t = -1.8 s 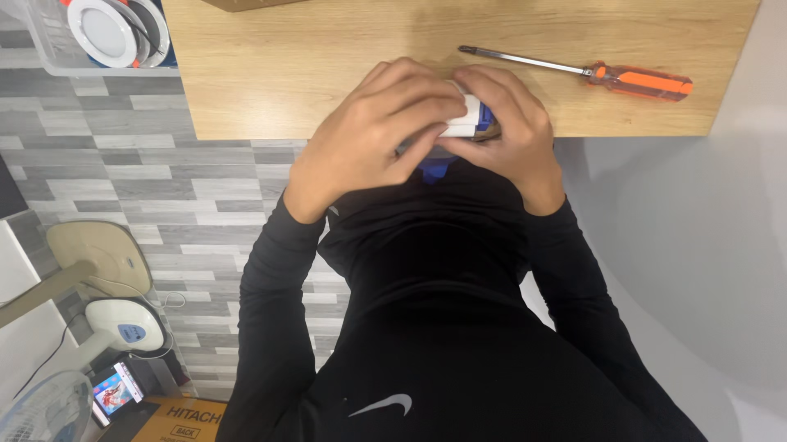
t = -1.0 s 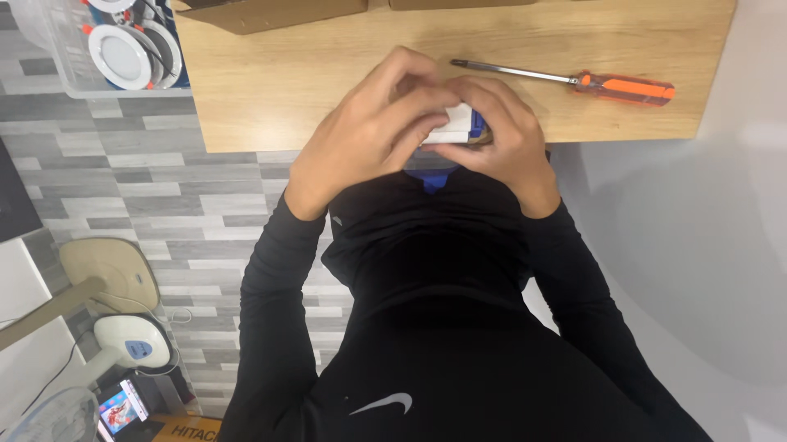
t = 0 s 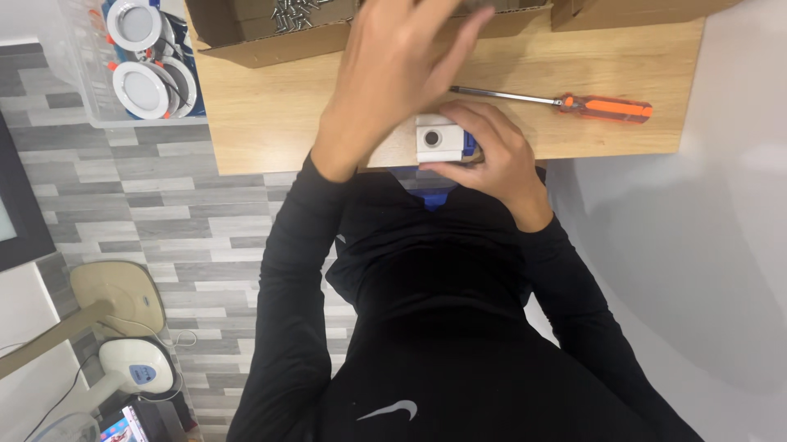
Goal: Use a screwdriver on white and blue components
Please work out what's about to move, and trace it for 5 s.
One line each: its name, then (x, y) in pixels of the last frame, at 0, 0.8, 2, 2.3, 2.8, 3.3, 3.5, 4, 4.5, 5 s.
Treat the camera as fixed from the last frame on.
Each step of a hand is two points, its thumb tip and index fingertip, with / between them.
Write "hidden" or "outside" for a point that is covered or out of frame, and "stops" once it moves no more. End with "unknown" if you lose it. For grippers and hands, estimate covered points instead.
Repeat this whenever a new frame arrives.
white and blue socket housing: (444, 139) (432, 126) (422, 103) stops
orange-handled screwdriver: (556, 102) (555, 103) (571, 142) (568, 145) (561, 151) (562, 142) stops
right hand: (418, 167)/(447, 109) (588, 117)/(604, 105) (644, 143)/(645, 139) (619, 150)/(630, 143) (625, 140)/(606, 137) (606, 159)/(616, 137) (615, 142)/(607, 145) (624, 139)/(604, 137) (608, 151)/(610, 137) (594, 164)/(617, 145)

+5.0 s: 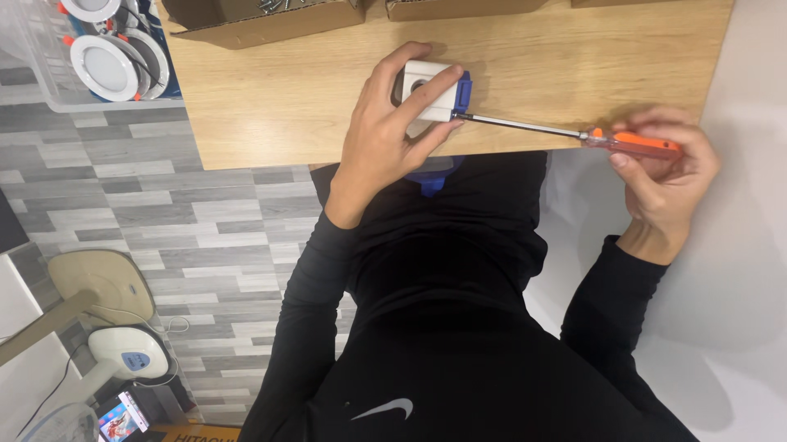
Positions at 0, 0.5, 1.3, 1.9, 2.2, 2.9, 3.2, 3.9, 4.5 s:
orange-handled screwdriver: (582, 135) (582, 139) (585, 139) (585, 140) (582, 142) (595, 140) (606, 135) (634, 103) (609, 120)
left hand: (463, 115)/(457, 70) (463, 115)/(457, 70) (462, 114)/(458, 71) (463, 115)/(458, 70) (463, 114)/(457, 69) (469, 122)/(467, 103) (424, 79)/(419, 63) (464, 119)/(444, 47) (470, 119)/(455, 80)
right hand: (611, 157)/(637, 136) (621, 154)/(638, 146) (622, 157)/(645, 147) (618, 160)/(643, 147) (639, 141)/(626, 138) (633, 161)/(658, 166) (643, 158)/(669, 164) (684, 141)/(708, 128) (683, 133)/(696, 123)

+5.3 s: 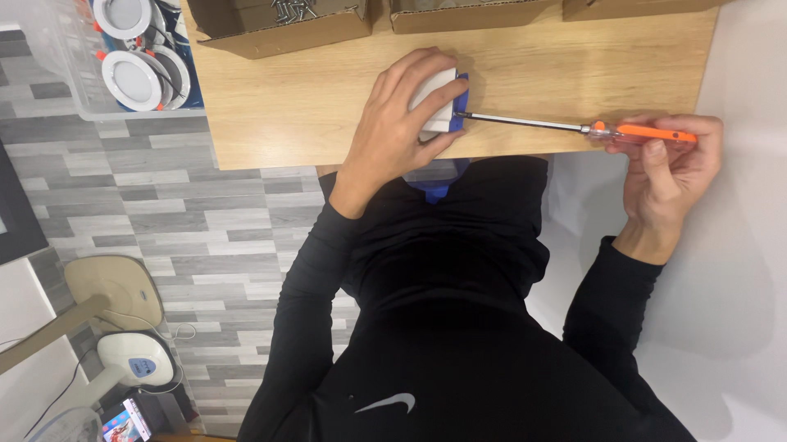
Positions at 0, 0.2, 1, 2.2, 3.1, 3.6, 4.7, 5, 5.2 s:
orange-handled screwdriver: (584, 129) (577, 136) stops
right hand: (650, 136)/(663, 127) (651, 132)/(638, 133) (631, 129)/(618, 135) (621, 153)/(626, 122) (618, 145)/(627, 140) (626, 135)/(619, 137) (611, 150)/(620, 124) (611, 148)/(620, 141) (605, 153)/(620, 149)

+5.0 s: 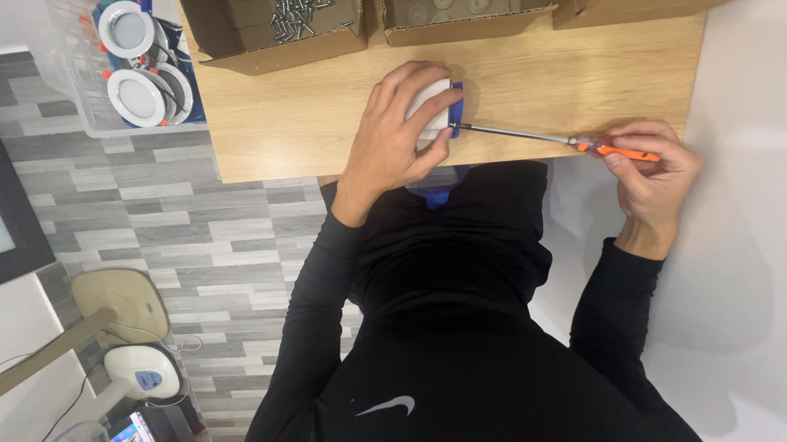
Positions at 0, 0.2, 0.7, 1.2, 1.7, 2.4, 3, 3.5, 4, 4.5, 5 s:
orange-handled screwdriver: (569, 141) (572, 142) (573, 140) (569, 140) (574, 137) (600, 130) (590, 130) (581, 133) (575, 132) stops
left hand: (449, 127)/(457, 97) (450, 127)/(458, 95) (447, 126)/(457, 98) (447, 124)/(453, 101) (461, 123)/(458, 115) (338, 40)/(326, 41) (464, 136)/(447, 89) (458, 125)/(449, 109) (456, 122)/(460, 106) stops
right hand: (606, 152)/(614, 145) (600, 156)/(614, 153) (601, 156)/(618, 158) (597, 155)/(614, 157) (604, 154)/(619, 157) (647, 155)/(665, 140) (658, 138)/(658, 134) (649, 141)/(652, 136) (639, 138)/(643, 132) (644, 132)/(645, 128) (647, 127)/(628, 129)

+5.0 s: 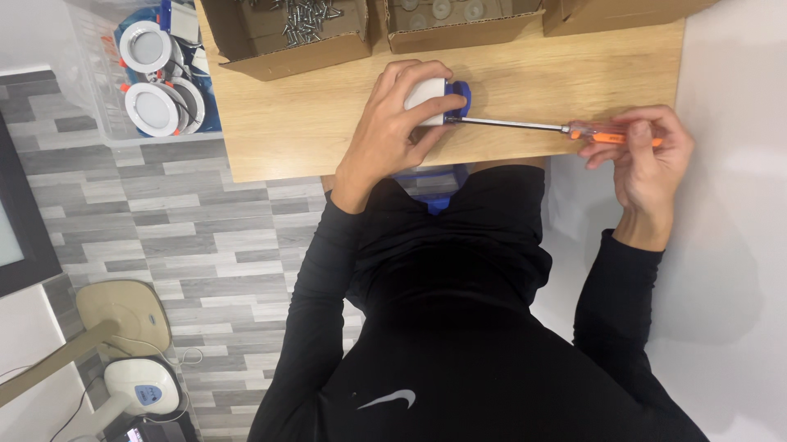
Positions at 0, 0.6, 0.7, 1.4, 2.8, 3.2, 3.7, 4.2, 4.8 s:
right hand: (634, 120)/(618, 125) (597, 155)/(616, 147) (602, 153)/(614, 144) (599, 142)/(607, 125) (602, 154)/(621, 135) (606, 141)/(607, 141) (626, 130)/(601, 138) (597, 150)/(613, 134) (592, 156)/(611, 142)

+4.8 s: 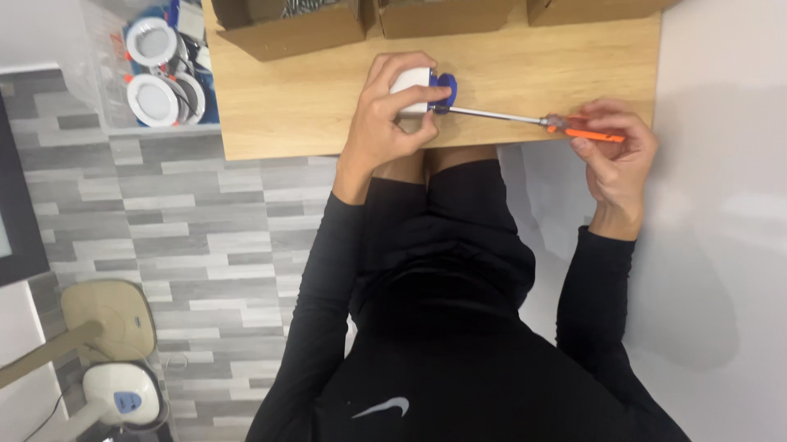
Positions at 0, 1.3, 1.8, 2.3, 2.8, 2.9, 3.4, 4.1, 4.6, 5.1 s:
white and blue socket housing: (421, 92) (411, 83) (411, 83) (415, 90) (416, 77) (416, 79) (417, 72) (419, 74) (420, 75) (420, 80)
orange-handled screwdriver: (541, 122) (561, 124) (568, 119) (571, 107) (562, 116) (559, 117) (549, 121) (543, 128) stops
small metal screw: (435, 108) (405, 81) hidden hidden hidden hidden hidden hidden hidden hidden
left hand: (431, 109)/(449, 94) (406, 78)/(405, 74) (337, 10)/(324, 19) (447, 105)/(424, 63) (447, 108)/(427, 79) (444, 105)/(427, 85) (440, 99)/(439, 80) (440, 96)/(444, 80) (444, 99)/(446, 79) (444, 102)/(444, 84)
right hand: (574, 140)/(591, 126) (608, 132)/(615, 129) (615, 131)/(624, 126) (634, 114)/(631, 110) (629, 109)/(624, 113) (628, 110)/(622, 113) (612, 112)/(610, 114) (587, 130)/(589, 122) (595, 122)/(577, 116) (575, 141)/(591, 125)

